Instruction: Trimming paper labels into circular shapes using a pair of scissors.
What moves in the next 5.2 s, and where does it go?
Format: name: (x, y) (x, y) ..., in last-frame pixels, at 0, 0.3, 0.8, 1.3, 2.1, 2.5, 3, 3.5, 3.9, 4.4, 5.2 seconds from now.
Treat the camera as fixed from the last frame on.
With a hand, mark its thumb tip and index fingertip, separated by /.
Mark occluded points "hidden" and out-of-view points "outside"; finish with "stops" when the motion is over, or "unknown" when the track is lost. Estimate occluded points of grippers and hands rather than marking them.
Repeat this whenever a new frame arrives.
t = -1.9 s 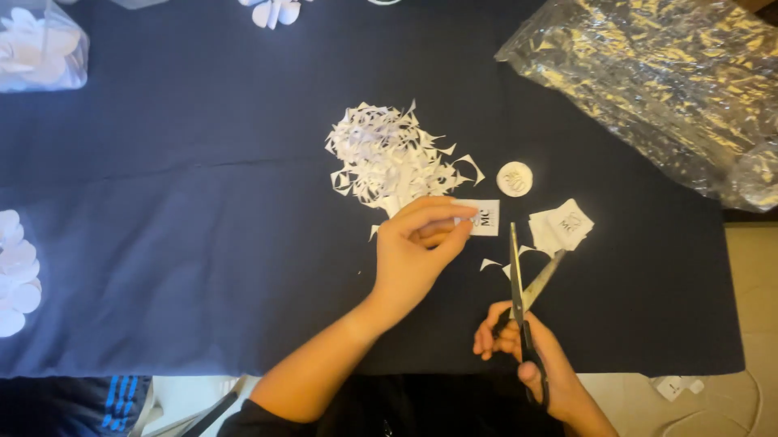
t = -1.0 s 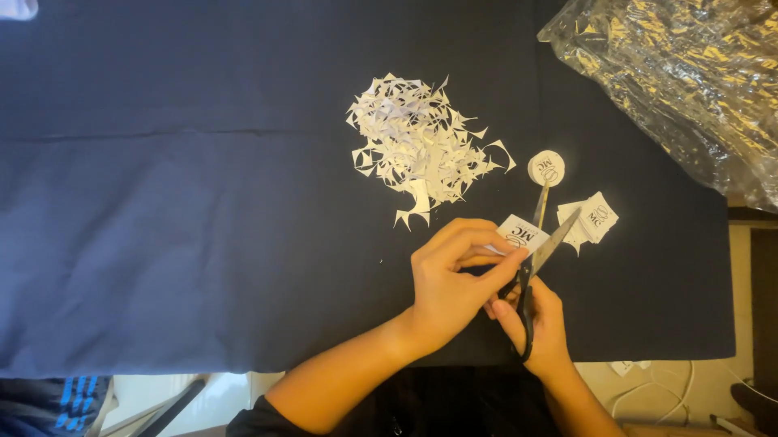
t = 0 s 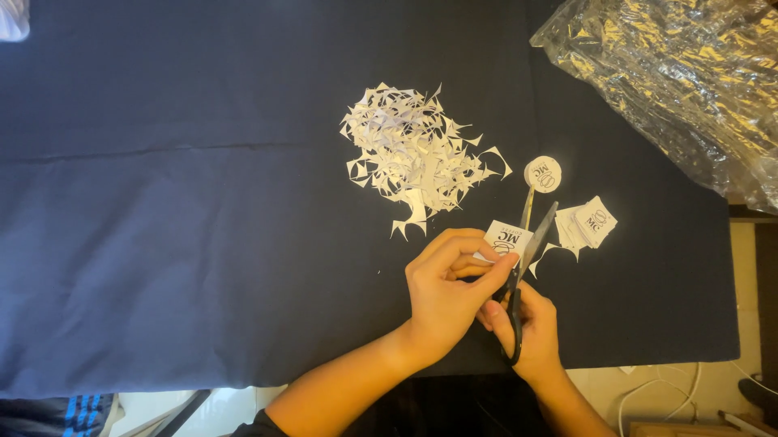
black-handled scissors: (514, 277) (517, 275) (527, 279) (531, 280) (539, 282) (539, 280) (539, 281) (539, 286) stops
left hand: (511, 258)/(497, 258) (511, 257)/(498, 253) (516, 262)/(509, 253) (517, 263)/(507, 254) (516, 265)/(519, 249) (514, 260)/(520, 244) (506, 253)/(506, 225) (497, 249)/(511, 224) (500, 252)/(513, 219) (500, 255)/(513, 220) (509, 257)/(502, 232)
right hand: (489, 301)/(487, 300) (488, 300)/(494, 307) (497, 305)/(500, 309) (502, 306)/(505, 310) (509, 307)/(513, 311) (512, 305)/(517, 317) (514, 306)/(521, 319) (512, 311)/(509, 313) stops

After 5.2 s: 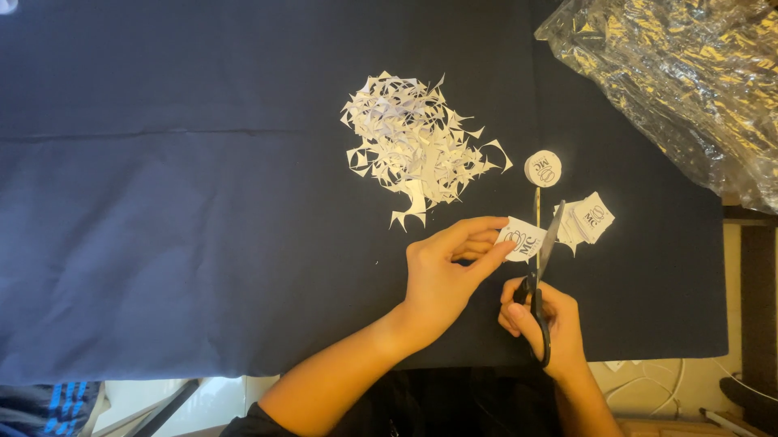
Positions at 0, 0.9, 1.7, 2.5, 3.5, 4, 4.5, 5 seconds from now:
left hand: (512, 248)/(506, 223) (511, 246)/(502, 221) (508, 246)/(498, 219) (508, 245)/(498, 220) (513, 248)/(521, 229) (509, 244)/(504, 219) (502, 239)/(505, 233) (512, 248)/(512, 225)
right hand: (507, 303)/(503, 306) (506, 297)/(499, 303) (503, 293)/(495, 302) (505, 296)/(502, 305) (514, 301)/(520, 315) (516, 307)/(526, 321) (512, 304)/(522, 318) (501, 309)/(500, 313)

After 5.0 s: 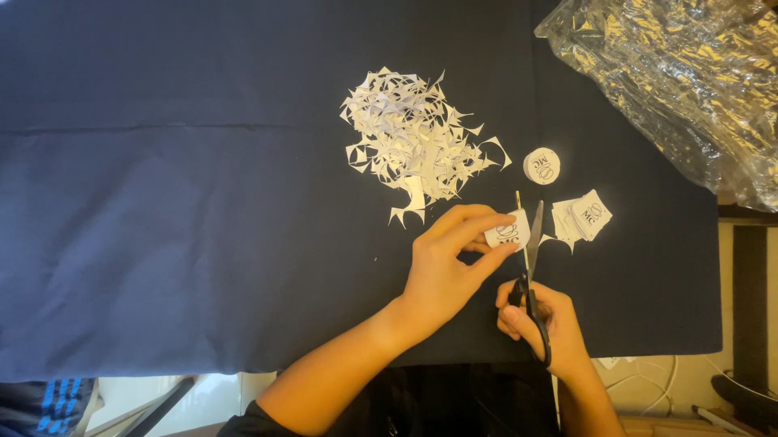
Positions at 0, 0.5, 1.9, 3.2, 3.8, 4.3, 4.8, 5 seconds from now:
black-handled scissors: (529, 278) (535, 274) (530, 279) (542, 276) (546, 280) stops
white MC paper label: (507, 232) (515, 247) (511, 246) (524, 243) (524, 243) (521, 249) stops
left hand: (513, 244)/(513, 220) (514, 247)/(513, 244) (512, 245)/(515, 235) (513, 251)/(511, 221) (512, 247)/(515, 221) (512, 247)/(523, 226) (511, 245)/(512, 223) (509, 244)/(512, 231)
right hand: (501, 305)/(499, 309) (506, 298)/(505, 301) (500, 302)/(504, 306) (509, 299)/(513, 308) (516, 302)/(523, 315) (516, 308)/(522, 320) (518, 309)/(532, 325) (517, 310)/(534, 327)

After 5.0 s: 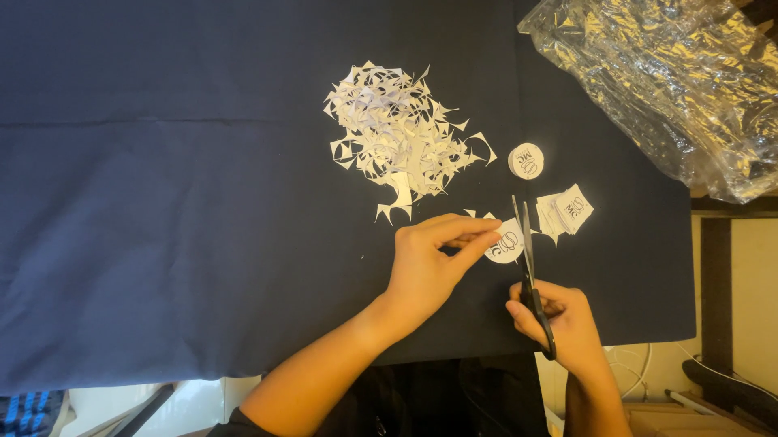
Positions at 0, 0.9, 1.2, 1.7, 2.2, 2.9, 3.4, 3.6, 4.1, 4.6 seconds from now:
white MC paper label: (504, 243) (500, 240) (503, 241) (504, 243) (504, 244) (501, 250) (499, 255) (498, 257) (492, 261) (484, 222)
left hand: (497, 238)/(501, 226) (503, 243)/(505, 219) (501, 245)/(495, 240) (500, 246)/(499, 239) (502, 247)/(500, 242) (501, 252)/(500, 234) (500, 254)/(503, 239) (498, 254)/(498, 241) (494, 258)/(478, 255) (480, 215)/(490, 208)
right hand: (505, 304)/(522, 320) (495, 299)/(498, 309) (492, 306)/(493, 312) (493, 299)/(494, 306) (493, 297)/(502, 313) (500, 309)/(510, 318) (506, 311)/(522, 325) (509, 314)/(529, 327) (516, 322)/(540, 331) (505, 314)/(510, 303)

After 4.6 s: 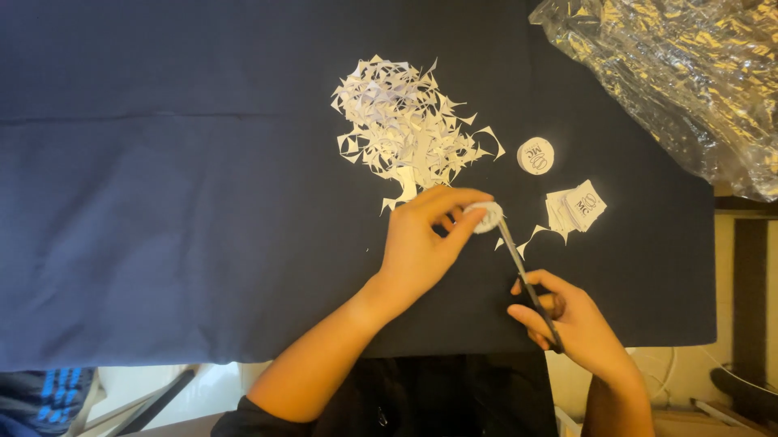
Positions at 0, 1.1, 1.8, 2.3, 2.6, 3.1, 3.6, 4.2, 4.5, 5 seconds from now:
black-handled scissors: (526, 282) (504, 291) (504, 300) (505, 295) (520, 286) (539, 263) (547, 247) (549, 252) (550, 253) (556, 263)
white MC paper label: (484, 217) hidden (535, 150) stops
white MC paper label: (586, 203) (586, 203) (585, 200) (586, 204) (623, 161) (553, 190) (547, 210) (549, 213) stops
left hand: (481, 210)/(491, 203) (519, 156)/(549, 161) (567, 199)/(587, 185) (576, 201)/(582, 190) (603, 166)/(621, 137) (538, 207)/(529, 201) (542, 228)/(543, 211) (543, 229)/(547, 214) (542, 231)/(546, 214) (544, 236)/(550, 219)
right hand: (509, 311)/(515, 300) (505, 318)/(525, 302) (505, 323)/(528, 307) (507, 322)/(527, 306) (516, 330)/(533, 305) (525, 304)/(501, 286) (535, 297)/(514, 294) (530, 296)/(514, 294) (530, 294)/(516, 299) (528, 296)/(521, 287)

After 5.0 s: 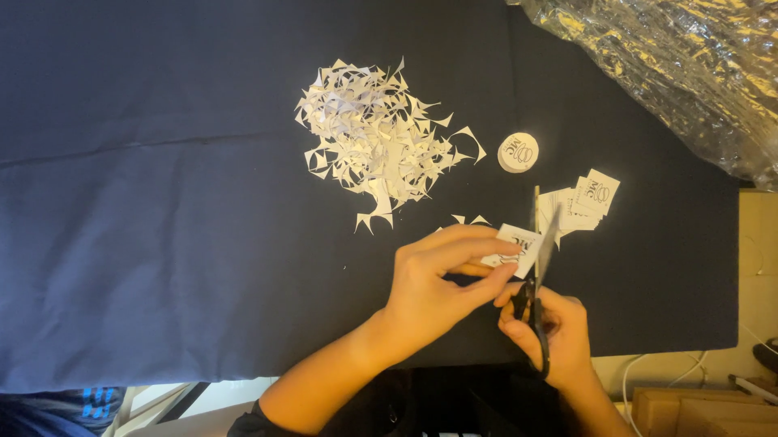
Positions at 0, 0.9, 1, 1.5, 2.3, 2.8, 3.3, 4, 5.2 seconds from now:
black-handled scissors: (536, 283) (546, 293) (548, 298) (549, 296) (549, 290) stops
left hand: (511, 265)/(514, 249) (508, 275)/(517, 260) (506, 278)/(520, 264) (508, 281)/(522, 266) (511, 267)/(514, 247) (510, 268)/(513, 251) (510, 269)/(515, 251) (510, 269)/(517, 254) (505, 264)/(511, 235)
right hand: (503, 322)/(500, 307) (516, 321)/(523, 329) (520, 327)/(522, 328) (521, 323)/(522, 328) (513, 319)/(511, 313) (518, 315)/(521, 322) (516, 325)/(512, 318) (517, 317)/(519, 323) (519, 314)/(523, 322)

